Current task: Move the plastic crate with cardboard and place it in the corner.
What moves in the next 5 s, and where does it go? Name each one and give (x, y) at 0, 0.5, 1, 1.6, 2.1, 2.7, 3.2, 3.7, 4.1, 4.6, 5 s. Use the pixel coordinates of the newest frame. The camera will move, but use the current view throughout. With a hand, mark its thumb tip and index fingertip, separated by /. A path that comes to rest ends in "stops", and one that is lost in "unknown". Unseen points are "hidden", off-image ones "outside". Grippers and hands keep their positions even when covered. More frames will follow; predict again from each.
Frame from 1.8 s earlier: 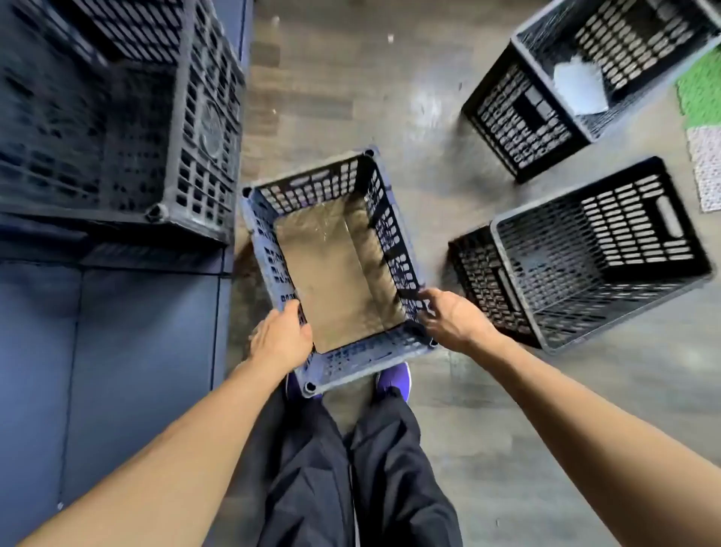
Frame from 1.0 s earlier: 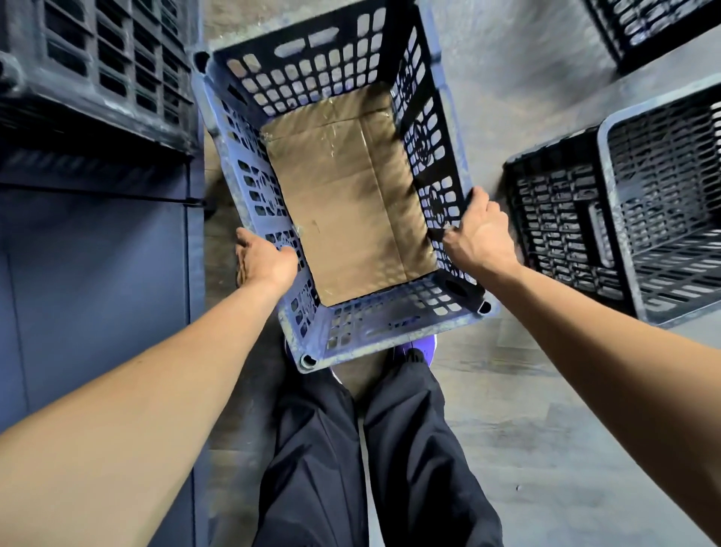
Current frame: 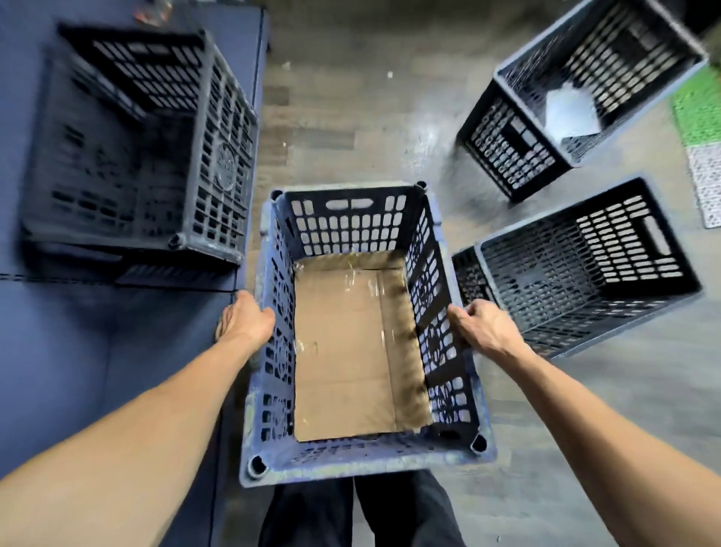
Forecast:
blue plastic crate lined with cardboard: (360, 336) (417, 300) (349, 41) outside outside outside outside outside outside outside outside
left hand: (262, 309)/(249, 308) (218, 224)/(187, 243) outside outside outside outside outside outside outside outside outside
right hand: (450, 305)/(464, 334) (583, 213)/(608, 261) outside/(644, 22) outside outside outside outside outside outside outside outside

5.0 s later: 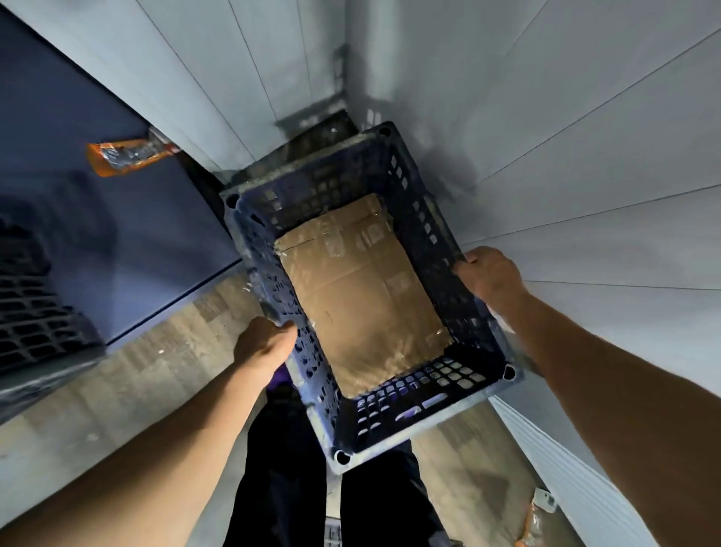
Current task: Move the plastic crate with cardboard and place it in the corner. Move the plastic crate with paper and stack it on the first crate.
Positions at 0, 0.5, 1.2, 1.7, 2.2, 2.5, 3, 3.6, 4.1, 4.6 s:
blue plastic crate lined with cardboard: (365, 295) (371, 280) (367, 274) (373, 263) (368, 246) (379, 252) (380, 254) (379, 227) stops
left hand: (291, 319)/(281, 338) (346, 320)/(330, 333) (348, 330)/(338, 319) (338, 354)/(354, 328) (346, 372)/(351, 346) (360, 382)/(363, 358) (362, 387)/(367, 363) (396, 479)/(399, 446) outside outside
right hand: (459, 266)/(463, 276) (434, 262)/(444, 251) (446, 328)/(451, 315) (400, 387)/(414, 375) (369, 399)/(381, 391) (385, 413)/(395, 406) (389, 420)/(399, 410) (429, 514)/(427, 501) outside outside

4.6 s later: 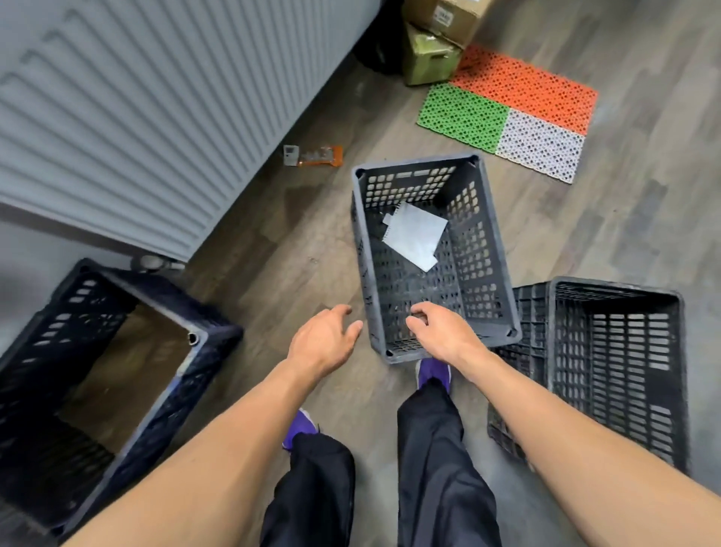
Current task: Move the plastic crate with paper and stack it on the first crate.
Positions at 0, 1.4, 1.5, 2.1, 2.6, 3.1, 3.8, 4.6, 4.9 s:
dark plastic crate with white paper: (430, 254) (408, 270) (409, 270) (396, 289) (357, 322) (273, 383) (94, 472) (59, 415) (71, 403)
left hand: (359, 320)/(347, 307) (373, 261)/(361, 258) (371, 263)/(360, 260) (336, 277)/(325, 281) (253, 386)/(238, 401) outside outside outside outside
right hand: (412, 317)/(412, 308) (484, 252)/(498, 243) (489, 253)/(498, 242) (489, 242)/(497, 242) (471, 255)/(479, 248) (269, 341)/(292, 319) outside outside outside

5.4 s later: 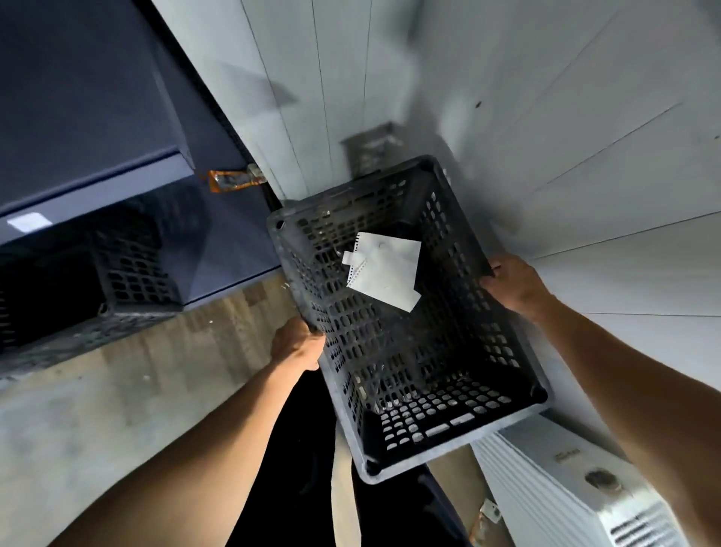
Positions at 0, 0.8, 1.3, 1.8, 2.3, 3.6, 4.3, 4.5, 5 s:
dark plastic crate with white paper: (406, 316) (412, 308) (411, 310) (405, 289) (404, 305) (391, 320) (384, 316) (383, 313) (390, 315)
left hand: (323, 333)/(316, 342) (344, 336)/(335, 345) (337, 333)/(321, 306) (328, 333)/(331, 307) (337, 352)/(336, 321) (334, 323)/(333, 319) (335, 327)/(328, 320) (336, 328)/(328, 320) (330, 317)/(326, 319)
right hand: (484, 279)/(483, 275) (491, 278)/(481, 279) (470, 297)/(473, 273) (374, 355)/(374, 351) (345, 366)/(359, 366) (360, 385)/(371, 388) (360, 384)/(370, 389) (359, 385)/(370, 385) (365, 395)/(374, 392)

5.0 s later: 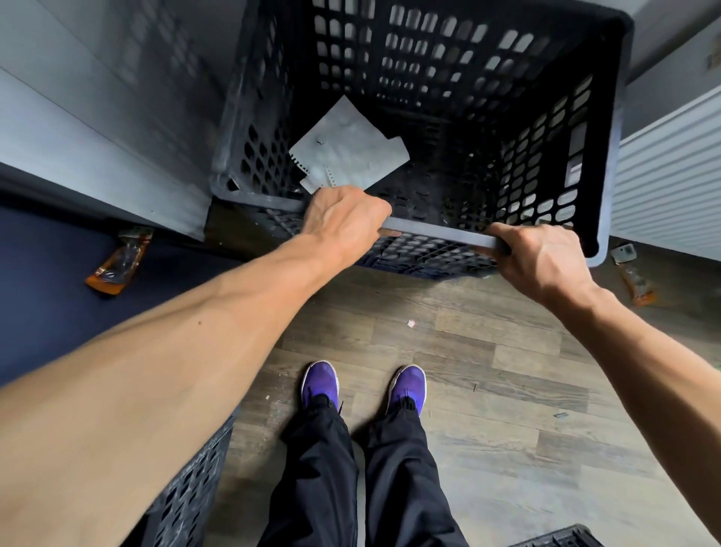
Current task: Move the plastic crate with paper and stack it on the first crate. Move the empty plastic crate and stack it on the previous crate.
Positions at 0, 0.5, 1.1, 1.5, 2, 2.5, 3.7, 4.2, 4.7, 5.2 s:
dark plastic crate with white paper: (417, 138) (409, 137) (404, 135) (404, 137) (403, 145) (379, 146) stops
empty black plastic crate: (563, 539) (563, 539) (563, 539) (563, 539) (563, 539) (563, 539) (563, 539) (563, 539) (563, 539) outside
left hand: (363, 221)/(363, 227) (380, 225)/(371, 222) (394, 221)/(380, 217) (402, 229)/(387, 209) (419, 243)/(413, 202) (492, 304)/(495, 267) outside outside outside outside
right hand: (485, 243)/(486, 233) (470, 244)/(479, 234) (463, 237)/(485, 236) (462, 238)/(477, 233) (485, 255)/(492, 223) (532, 324)/(537, 287) outside outside outside outside

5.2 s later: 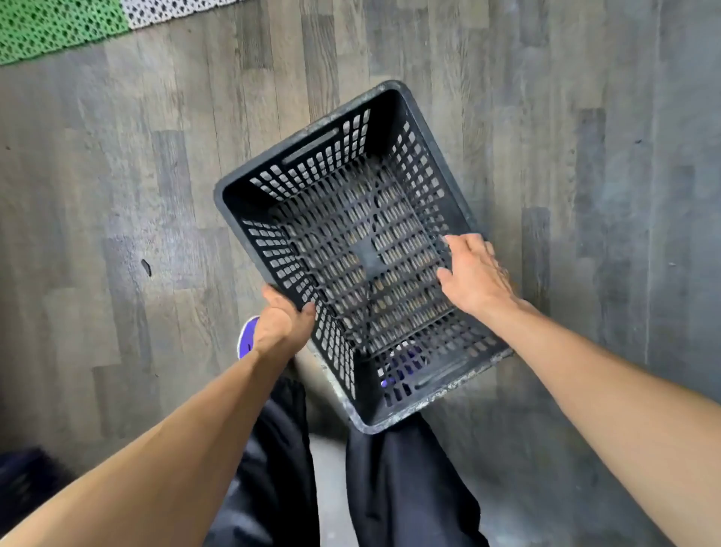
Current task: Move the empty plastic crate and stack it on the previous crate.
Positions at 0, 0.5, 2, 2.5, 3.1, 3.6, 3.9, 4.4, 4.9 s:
empty black plastic crate: (370, 257) (367, 258) (81, 259) outside outside outside outside outside outside
left hand: (307, 304)/(271, 290) (304, 317)/(286, 310) unknown
right hand: (441, 267)/(449, 237) (455, 248)/(474, 212) unknown

